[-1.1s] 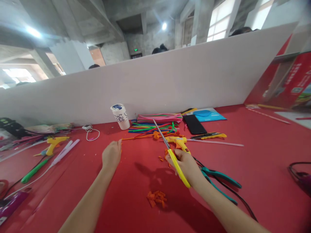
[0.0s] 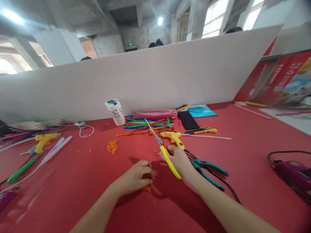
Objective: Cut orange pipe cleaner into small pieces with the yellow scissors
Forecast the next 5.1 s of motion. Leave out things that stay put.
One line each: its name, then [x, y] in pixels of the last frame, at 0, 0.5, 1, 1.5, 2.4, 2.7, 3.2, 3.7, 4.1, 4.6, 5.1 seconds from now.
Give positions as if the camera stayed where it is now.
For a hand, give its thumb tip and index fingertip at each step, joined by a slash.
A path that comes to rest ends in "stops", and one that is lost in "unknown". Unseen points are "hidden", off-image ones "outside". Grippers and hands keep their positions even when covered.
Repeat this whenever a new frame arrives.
yellow-handled scissors: [162, 148] [161, 147] [166, 143] [163, 146] [158, 158] [157, 159] [162, 158] [163, 171] stops
short orange pipe cleaner piece: hidden hidden hidden [145, 172] [153, 167] [154, 166] [143, 152] [135, 148] stops
left hand: [151, 181]/[155, 184] [141, 186]/[147, 187] [143, 189]/[145, 191] [145, 174]/[146, 170] [154, 169]/[153, 169] [155, 167]/[154, 167] [145, 155]/[142, 154] [136, 152]/[135, 151] stops
right hand: [161, 154]/[168, 156] [159, 151]/[160, 149] [162, 148]/[162, 145] [158, 151]/[158, 147] [158, 168]/[159, 167] [155, 166]/[158, 165] [162, 165]/[170, 162] [165, 174]/[170, 173] [165, 176]/[169, 174] stops

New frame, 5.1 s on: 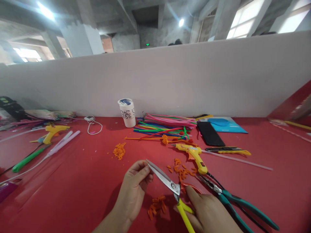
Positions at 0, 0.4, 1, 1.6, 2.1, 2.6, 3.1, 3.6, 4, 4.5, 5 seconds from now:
yellow-handled scissors: [177, 197] [178, 194] [183, 191] [177, 183] [172, 179] [175, 177] outside hidden hidden hidden hidden
short orange pipe cleaner piece: [147, 163] [152, 165] [173, 196] [173, 193] [164, 183] [155, 173] outside hidden hidden hidden hidden
left hand: [150, 168]/[148, 166] [153, 170]/[152, 170] [177, 200]/[175, 204] [174, 194]/[173, 195] [164, 191]/[168, 192] [157, 176]/[157, 173] unknown
right hand: [181, 204]/[186, 205] [182, 200]/[187, 203] [174, 197]/[180, 203] [176, 194]/[182, 194] [172, 188]/[180, 193] [175, 182]/[189, 192] outside unknown

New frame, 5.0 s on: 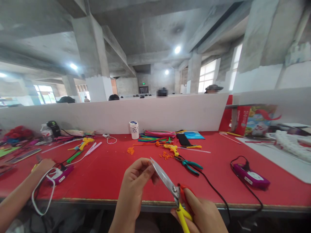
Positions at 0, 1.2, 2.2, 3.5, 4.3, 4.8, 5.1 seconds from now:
yellow-handled scissors: [177, 201] [178, 169] [172, 196] [182, 180] [172, 169] [174, 197] [173, 198]
short orange pipe cleaner piece: [152, 164] [167, 178] [150, 163] [158, 169] [163, 175] [151, 165] [150, 164]
left hand: [153, 165]/[154, 170] [170, 180]/[168, 183] [151, 168]/[151, 171] [160, 173]/[159, 177] [165, 176]/[164, 182] [153, 167]/[154, 172] [151, 166]/[152, 171]
right hand: [172, 209]/[182, 207] [165, 174]/[169, 178] [169, 204]/[176, 200] [169, 182]/[173, 190] [162, 175]/[170, 178] [169, 206]/[177, 200] [168, 205]/[176, 200]

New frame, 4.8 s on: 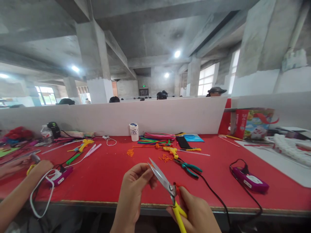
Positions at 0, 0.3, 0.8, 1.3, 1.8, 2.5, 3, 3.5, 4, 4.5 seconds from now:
yellow-handled scissors: [173, 199] [172, 200] [172, 200] [172, 201] [172, 194] [161, 164] [162, 153] [163, 161] [165, 159] [166, 159]
short orange pipe cleaner piece: [151, 166] [150, 166] [150, 166] [149, 166] [149, 165] [152, 154] [149, 148] [160, 163] [159, 161] hidden
left hand: [153, 169]/[154, 174] [151, 168]/[152, 172] [151, 168]/[152, 173] [150, 168]/[152, 173] [150, 166]/[151, 169] [154, 154]/[153, 156] [151, 148]/[151, 149] [159, 164]/[160, 164] [159, 159]/[158, 161] [148, 152]/[148, 158]
right hand: [168, 208]/[176, 202] [167, 208]/[175, 202] [168, 207]/[175, 203] [168, 208]/[177, 208] [167, 197]/[176, 202] [158, 166]/[165, 171] [160, 154]/[163, 157] [162, 163]/[164, 164] [160, 162]/[161, 163] [162, 164]/[164, 162]

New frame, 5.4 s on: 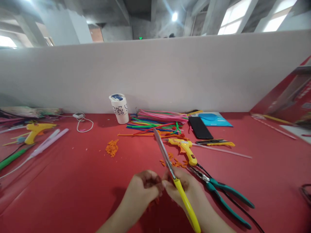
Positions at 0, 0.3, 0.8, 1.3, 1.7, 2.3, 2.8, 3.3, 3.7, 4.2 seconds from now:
yellow-handled scissors: [176, 179] [168, 182] [176, 173] [165, 180] [166, 181] [164, 184] [164, 184] [164, 184] [167, 182] [165, 181]
short orange pipe cleaner piece: [162, 183] [162, 183] [163, 182] [148, 167] [139, 159] [135, 157] stops
left hand: [161, 186]/[160, 187] [156, 191]/[162, 191] [159, 183]/[162, 188] [149, 168]/[149, 169] [140, 162]/[140, 164] [137, 160]/[138, 160] [137, 160]/[137, 160] [138, 159]/[137, 160] [139, 161]/[137, 163] [137, 159]/[137, 159]
right hand: [165, 184]/[167, 185] [165, 188]/[170, 188] [165, 180]/[169, 186] [166, 187]/[172, 187] [160, 188]/[171, 188] [162, 187]/[171, 185] [161, 187]/[171, 186] [162, 186]/[172, 187] [161, 184]/[173, 187] [161, 184]/[172, 188]

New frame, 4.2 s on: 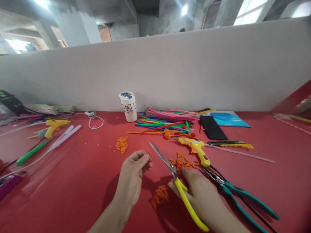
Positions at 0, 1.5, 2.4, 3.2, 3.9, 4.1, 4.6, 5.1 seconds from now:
yellow-handled scissors: [176, 180] [173, 183] [174, 183] [174, 183] [186, 171] [187, 170] [185, 179] [182, 182]
short orange pipe cleaner piece: [148, 153] [145, 153] [145, 152] [145, 152] [174, 182] [174, 179] [174, 183] [172, 183]
left hand: [149, 156]/[148, 156] [147, 156]/[146, 154] [147, 156]/[147, 156] [147, 155]/[146, 155] [171, 185]/[172, 188] [174, 180]/[175, 187] [176, 186]/[174, 189] [174, 187]/[173, 190]
right hand: [172, 182]/[184, 187] [171, 186]/[181, 187] [172, 185]/[183, 187] [172, 184]/[183, 187] [175, 176]/[178, 182] [176, 178]/[179, 184] [178, 186]/[181, 188] [181, 185]/[189, 187]

